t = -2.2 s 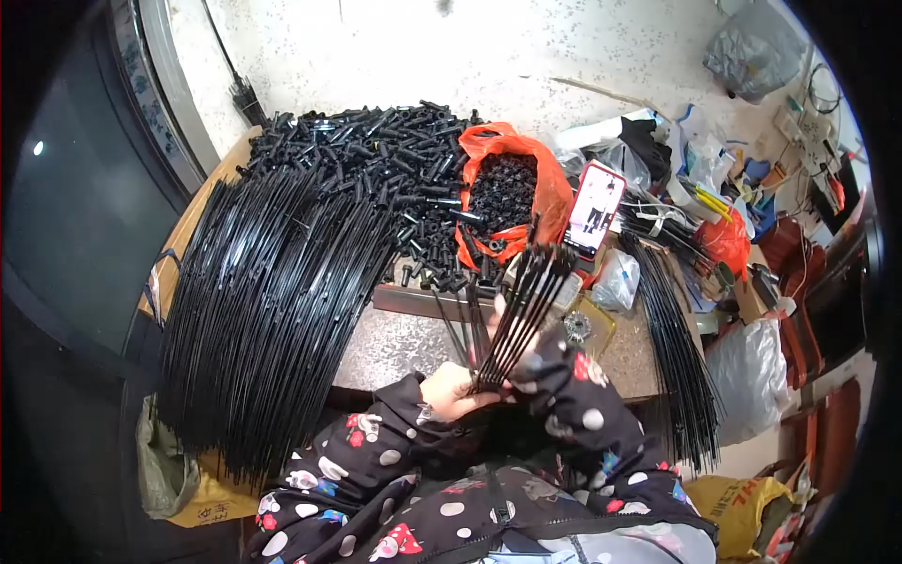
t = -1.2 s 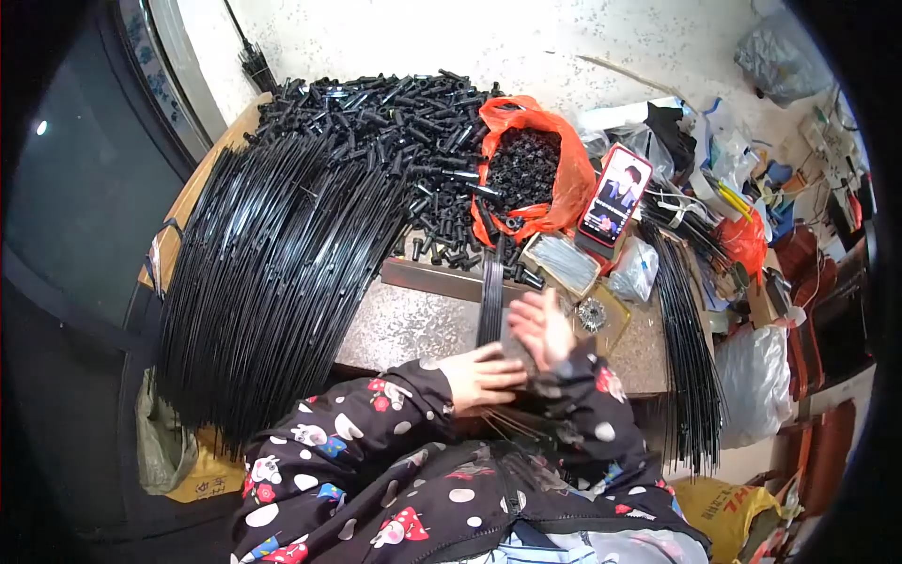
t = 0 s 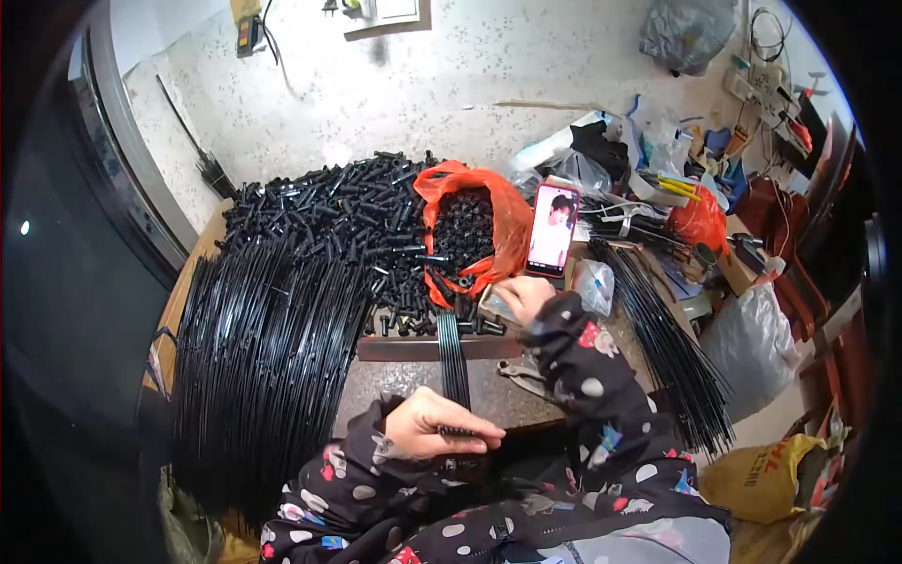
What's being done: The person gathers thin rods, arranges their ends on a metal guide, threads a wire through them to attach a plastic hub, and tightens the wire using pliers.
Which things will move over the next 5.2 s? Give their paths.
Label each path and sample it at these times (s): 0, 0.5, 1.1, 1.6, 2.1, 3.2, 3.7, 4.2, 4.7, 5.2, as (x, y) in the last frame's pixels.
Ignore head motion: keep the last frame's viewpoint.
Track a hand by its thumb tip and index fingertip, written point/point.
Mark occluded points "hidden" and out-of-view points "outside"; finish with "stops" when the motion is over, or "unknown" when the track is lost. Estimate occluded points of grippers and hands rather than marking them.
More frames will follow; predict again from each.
bundle of thin black rods: (454, 381) (457, 366) (441, 384) (439, 393) (434, 390) (454, 428) (452, 425) (454, 422) (450, 410) (453, 434)
thin silver wire: hidden hidden (498, 335) (494, 400) (482, 419) (470, 522) (493, 535) (492, 528) (479, 502) (461, 541)
left hand: (478, 449)/(498, 432) (477, 425)/(496, 406) (470, 411)/(483, 396) (475, 415)/(484, 400) (491, 437)/(502, 409) (461, 468)/(462, 409) (457, 461)/(461, 403) (460, 457)/(462, 403) (464, 450)/(460, 395) (459, 466)/(462, 409)
right hand: (506, 302)/(502, 296) (524, 311)/(525, 303) (515, 343)/(508, 335) (523, 414)/(503, 396) (518, 417)/(489, 411) (525, 313)/(525, 305) (481, 329)/(480, 331) (484, 344)/(480, 347) (460, 408)/(445, 414) (479, 354)/(476, 362)

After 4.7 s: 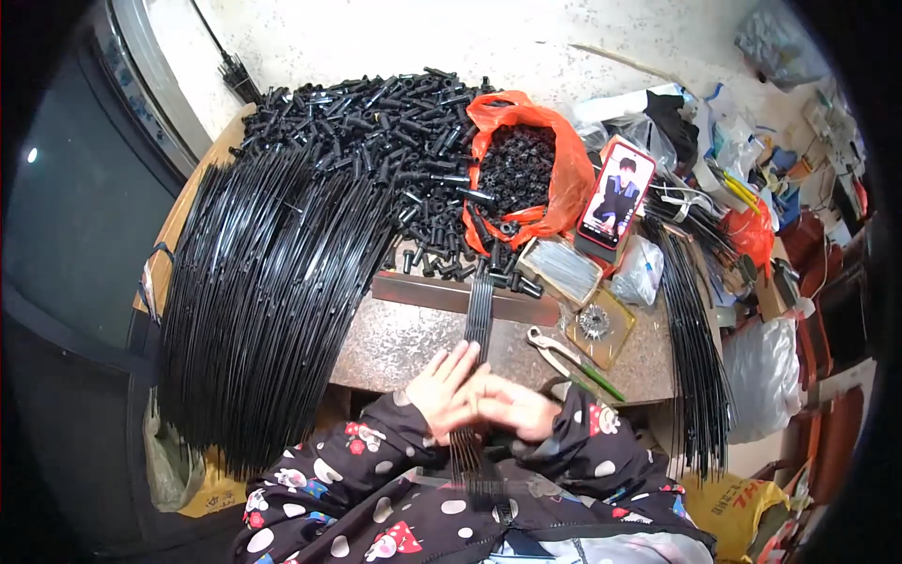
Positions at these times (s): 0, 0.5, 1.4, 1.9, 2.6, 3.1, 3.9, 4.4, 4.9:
bundle of thin black rods: (471, 381) (465, 404) (469, 388) (468, 389) (465, 392) (466, 385) (464, 388) (467, 390) (466, 401)
thin silver wire: (482, 492) (451, 524) (485, 526) (487, 526) (496, 526) (506, 521) (502, 534) (497, 530) (493, 525)
thin silver wire: hidden hidden (503, 290) (505, 292) (495, 289) (495, 291) (503, 286) (491, 290) (479, 298)
left hand: (473, 422)/(481, 361) (465, 440)/(481, 379) (466, 435)/(482, 371) (465, 436)/(483, 370) (466, 435)/(482, 370) (459, 430)/(480, 369) (460, 431)/(479, 368) (462, 433)/(481, 370) (464, 441)/(480, 382)
right hand: (488, 391)/(467, 392) (512, 318)/(507, 327) (521, 302)/(512, 293) (525, 304)/(518, 295) (522, 298)/(508, 289) (517, 300)/(505, 293) (521, 291)/(516, 282) (498, 293)/(499, 286) (570, 277)/(573, 273)

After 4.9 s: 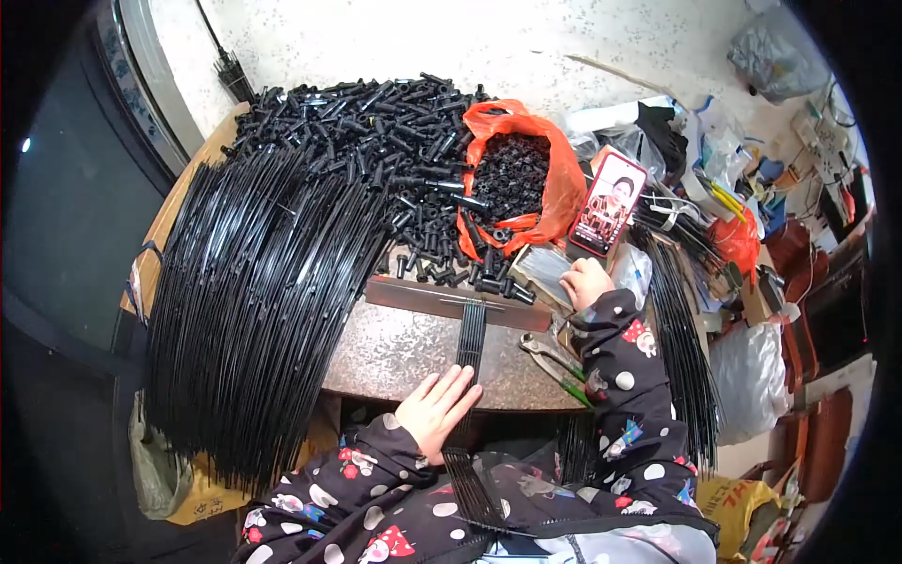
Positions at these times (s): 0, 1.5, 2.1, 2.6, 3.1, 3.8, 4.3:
bundle of thin black rods: (462, 406) (464, 402) (464, 394) (467, 451) (425, 417) (485, 423) (487, 420)
left hand: (461, 446)/(477, 387) (457, 448)/(479, 384) (460, 454)/(475, 386) (469, 461)/(483, 402) (441, 375)/(455, 378) (517, 395)/(519, 354) (430, 200)/(423, 183)
right hand: (562, 283)/(565, 280) (508, 298)/(505, 291) (499, 306)/(494, 289) (569, 550)/(539, 539) (492, 477)/(470, 452) (486, 408)/(470, 399) (499, 369)/(490, 364)

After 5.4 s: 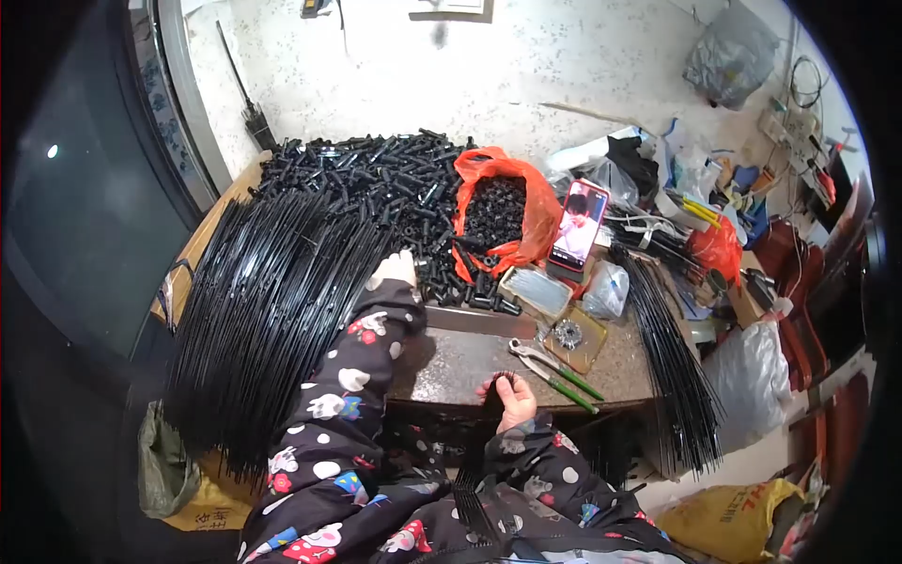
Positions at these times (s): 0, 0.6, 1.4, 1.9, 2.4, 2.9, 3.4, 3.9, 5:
bundle of thin black rods: (479, 444) (465, 472) (465, 468) (465, 466) (467, 463) (467, 467) (465, 469) (466, 472) (462, 476)
short black plastic hub: hidden (438, 334) (456, 379) (453, 380) (456, 377) (458, 381) (455, 386) (446, 413) (441, 399)
long black plastic hub: hidden (449, 340) (419, 376) (414, 380) (417, 377) (426, 401) (416, 390) (404, 395) (402, 386)
thin silver wire: hidden (485, 379) (484, 378) (483, 378) (488, 375) (487, 377) (470, 384) (465, 396) (463, 394)
left hand: (412, 274)/(405, 263) (458, 330)/(461, 332) (445, 390)/(454, 379) (444, 389)/(450, 379) (446, 385)/(454, 375) (456, 399)/(455, 378) (448, 396)/(452, 385) (433, 419)/(437, 407) (435, 409)/(435, 405)
right hand: (500, 379)/(496, 377) (468, 390)/(469, 384) unknown

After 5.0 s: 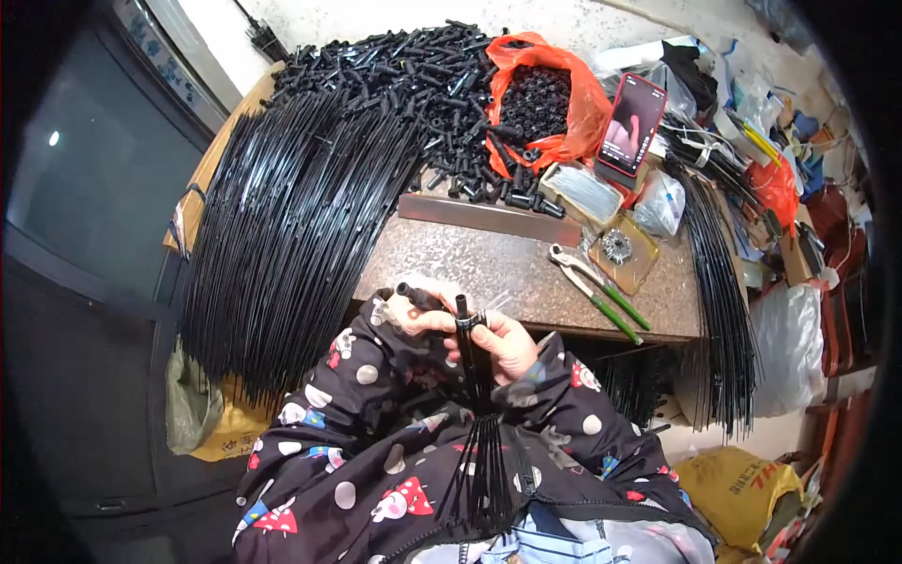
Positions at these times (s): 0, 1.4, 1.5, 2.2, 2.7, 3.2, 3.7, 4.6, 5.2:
bundle of thin black rods: (482, 409) (482, 410) (484, 407) (478, 423) (468, 417) (483, 425) (499, 365) (447, 343) (463, 325)
short black plastic hub: (464, 313) (481, 306) hidden hidden hidden hidden hidden hidden hidden
long black plastic hub: (419, 296) (480, 268) (482, 268) (492, 294) (502, 297) (494, 349) (510, 287) (466, 327) (471, 275)
thin silver wire: (490, 307) (505, 298) (506, 296) (512, 314) (514, 322) (516, 330) (536, 302) (490, 347) (485, 306)
left hand: (457, 325)/(457, 319) (479, 288)/(487, 262) (484, 289)/(480, 266) (479, 332)/(486, 294) (484, 340)/(492, 308) (468, 358)/(480, 347) (447, 327)/(476, 280) (456, 360)/(472, 336) (485, 321)/(487, 307)
right hand: (475, 329)/(461, 326) (486, 320)/(485, 324) (488, 317)/(481, 318) (496, 334)/(488, 325) (504, 332)/(488, 307) (497, 365)/(481, 360) (508, 334)/(500, 324) (473, 370)/(486, 344) (476, 322)/(493, 303)

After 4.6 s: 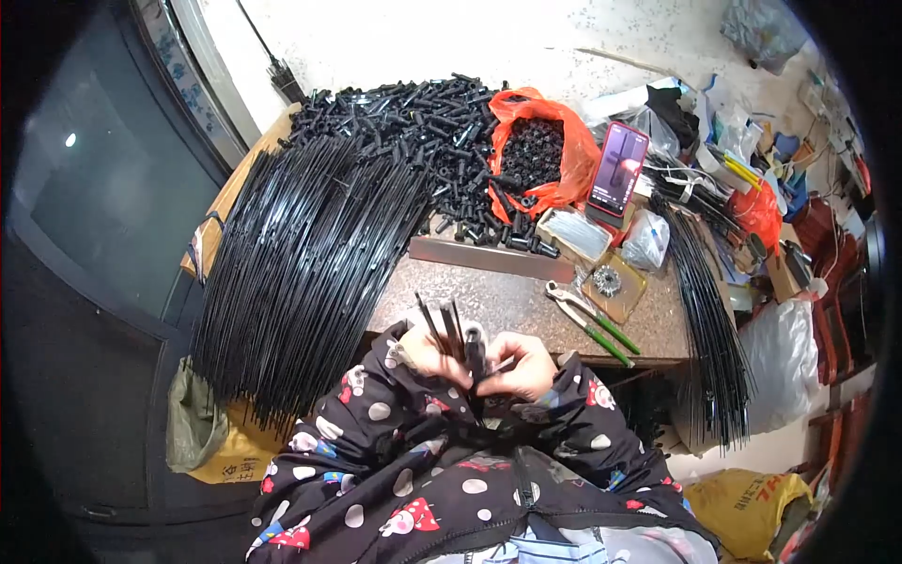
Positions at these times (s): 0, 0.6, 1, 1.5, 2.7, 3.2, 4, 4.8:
bundle of thin black rods: (458, 364) (473, 348) (473, 322) (505, 332) (438, 294) (455, 296) (455, 294) (402, 286)
green-handled pliers: (591, 321) (591, 321) (591, 321) (576, 333) (537, 374) (540, 394) (527, 379) (585, 313)
long black plastic hub: (475, 350) (479, 304) (476, 294) (525, 317) (448, 255) (470, 272) (464, 264) (398, 249)
thin silver wire: (496, 367) (492, 331) (502, 315) hidden (483, 306) (485, 323) (484, 313) hidden
left hand: (466, 380)/(480, 359) (491, 345)/(493, 332) (506, 323)/(508, 314) (545, 356)/(534, 312) (504, 371)/(495, 275) (510, 380)/(499, 292) (524, 332)/(497, 300) (457, 292)/(442, 281)
right hand: (482, 386)/(493, 363) (484, 344)/(499, 328) (500, 338)/(510, 331) (589, 381)/(588, 358) (552, 442)/(543, 415) (547, 461)/(529, 448) (522, 436)/(508, 417) (593, 397)/(591, 360)

